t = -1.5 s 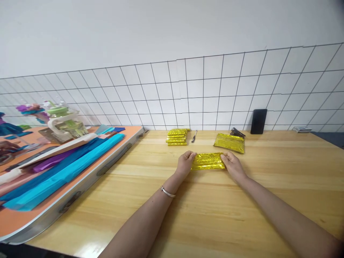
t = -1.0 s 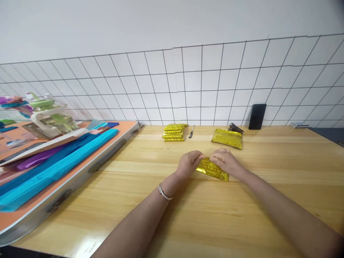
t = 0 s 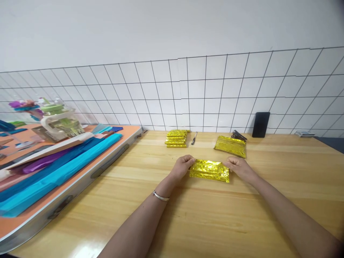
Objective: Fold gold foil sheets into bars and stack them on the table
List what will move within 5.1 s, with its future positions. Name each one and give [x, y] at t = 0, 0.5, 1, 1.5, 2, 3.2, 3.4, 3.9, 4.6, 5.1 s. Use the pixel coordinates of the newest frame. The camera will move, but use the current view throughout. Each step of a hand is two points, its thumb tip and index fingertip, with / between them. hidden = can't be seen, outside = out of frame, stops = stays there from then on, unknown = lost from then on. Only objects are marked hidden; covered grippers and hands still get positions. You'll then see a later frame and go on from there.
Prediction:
gold foil sheet with tan paper backing: [210, 171] [208, 169] [205, 162] [213, 154] [204, 162] [207, 160] [209, 161] [209, 163] stops
left hand: [196, 160]/[193, 165] [195, 158]/[193, 163] [191, 156]/[191, 161] [188, 156]/[188, 152] [203, 164]/[206, 159] [195, 158]/[194, 161] [196, 159]/[196, 160] [197, 160]/[198, 160] [195, 157]/[194, 162] [194, 156]/[193, 163]
right hand: [225, 163]/[231, 169] [225, 163]/[231, 170] [221, 168]/[218, 154] [225, 163]/[221, 161] [218, 171]/[213, 169] [220, 164]/[220, 163] [218, 165]/[219, 163] [222, 163]/[221, 162] [222, 161]/[224, 167] [224, 161]/[225, 167]

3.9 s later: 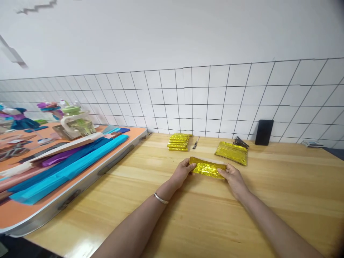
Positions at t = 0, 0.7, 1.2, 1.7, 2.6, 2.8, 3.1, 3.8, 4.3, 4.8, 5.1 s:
gold foil sheet with tan paper backing: [207, 168] [206, 171] [208, 170] [209, 171] [209, 172] [209, 172] [208, 168] [208, 172] [210, 175] [207, 177] [208, 179]
left hand: [196, 164]/[197, 164] [195, 161]/[193, 166] [193, 160]/[192, 168] [195, 162]/[194, 169] [200, 168]/[201, 164] [200, 169]/[201, 166] [195, 167]/[198, 164] [197, 181]/[205, 172] [204, 176]/[207, 174] [198, 173]/[199, 169] [199, 171]/[199, 171]
right hand: [220, 169]/[220, 168] [220, 167]/[222, 173] [223, 167]/[223, 173] [224, 167]/[223, 172] [219, 172]/[218, 166] [218, 174]/[216, 169] [222, 173]/[217, 169] [216, 182]/[211, 177] [220, 172]/[216, 166] [220, 175]/[214, 171] [218, 173]/[216, 175]

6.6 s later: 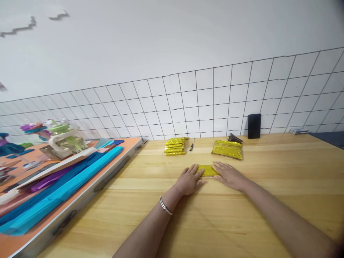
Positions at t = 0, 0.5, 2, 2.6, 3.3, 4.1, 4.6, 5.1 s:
gold foil sheet with tan paper backing: [206, 171] [205, 167] [207, 167] [206, 167] [206, 168] [203, 162] stops
left hand: [204, 182]/[204, 169] [203, 179]/[201, 167] [204, 174]/[202, 170] [206, 172]/[208, 165] [196, 166]/[198, 166] [193, 159]/[194, 162] [193, 158]/[194, 160] [191, 158]/[190, 153]
right hand: [216, 176]/[213, 165] [213, 175]/[209, 166] [217, 172]/[211, 164] [216, 173]/[208, 165] [220, 167]/[216, 163] [219, 166]/[218, 158] [220, 166]/[216, 156] [220, 171]/[213, 168]

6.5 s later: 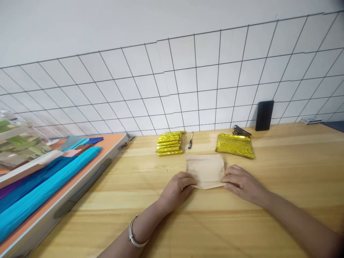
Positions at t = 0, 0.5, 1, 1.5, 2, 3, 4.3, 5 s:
left hand: [194, 186]/[198, 185] [193, 183]/[194, 186] [191, 181]/[191, 186] [191, 182]/[189, 185] [191, 182]/[185, 186] [191, 178]/[186, 183] [219, 226]/[211, 190] [220, 225]/[210, 190]
right hand: [227, 186]/[222, 184] [223, 184]/[225, 187] [222, 185]/[226, 189] [222, 183]/[230, 190] [221, 184]/[227, 189] [221, 182]/[227, 188] [222, 182]/[228, 187] [222, 181]/[230, 187]

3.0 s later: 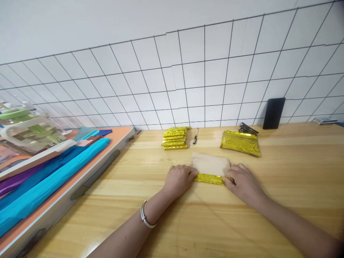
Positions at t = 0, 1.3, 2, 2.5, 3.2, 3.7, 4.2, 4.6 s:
gold foil sheet with tan paper backing: [211, 169] [209, 171] [208, 172] [209, 172] [204, 169] stops
left hand: [196, 172]/[191, 176] [223, 219]/[215, 184] [224, 217]/[214, 184] [222, 215]/[213, 184] [220, 205]/[211, 184] [216, 205]/[209, 182] [200, 201]/[196, 192] [197, 205]/[190, 202]
right hand: [226, 178]/[231, 183] [227, 178]/[232, 183] [227, 177]/[234, 183] [229, 172]/[235, 177] [217, 199]/[209, 182] [217, 196]/[210, 184] [229, 189]/[220, 183] [234, 185]/[225, 181]

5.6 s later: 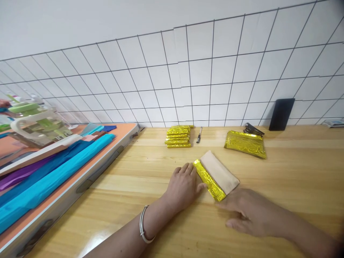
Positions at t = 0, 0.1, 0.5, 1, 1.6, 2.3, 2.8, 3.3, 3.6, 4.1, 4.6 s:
gold foil sheet with tan paper backing: [216, 176] [216, 176] [219, 178] [217, 190] [212, 193] [210, 190] [209, 188] [209, 186] [210, 183] stops
left hand: [205, 184]/[198, 170] [207, 186]/[199, 170] [209, 187]/[202, 169] [209, 192]/[207, 171] [206, 185]/[210, 181] [202, 185]/[206, 181] [194, 218]/[201, 196] [197, 192]/[196, 199] [195, 191]/[196, 196] [194, 188]/[191, 193] [195, 190]/[200, 187]

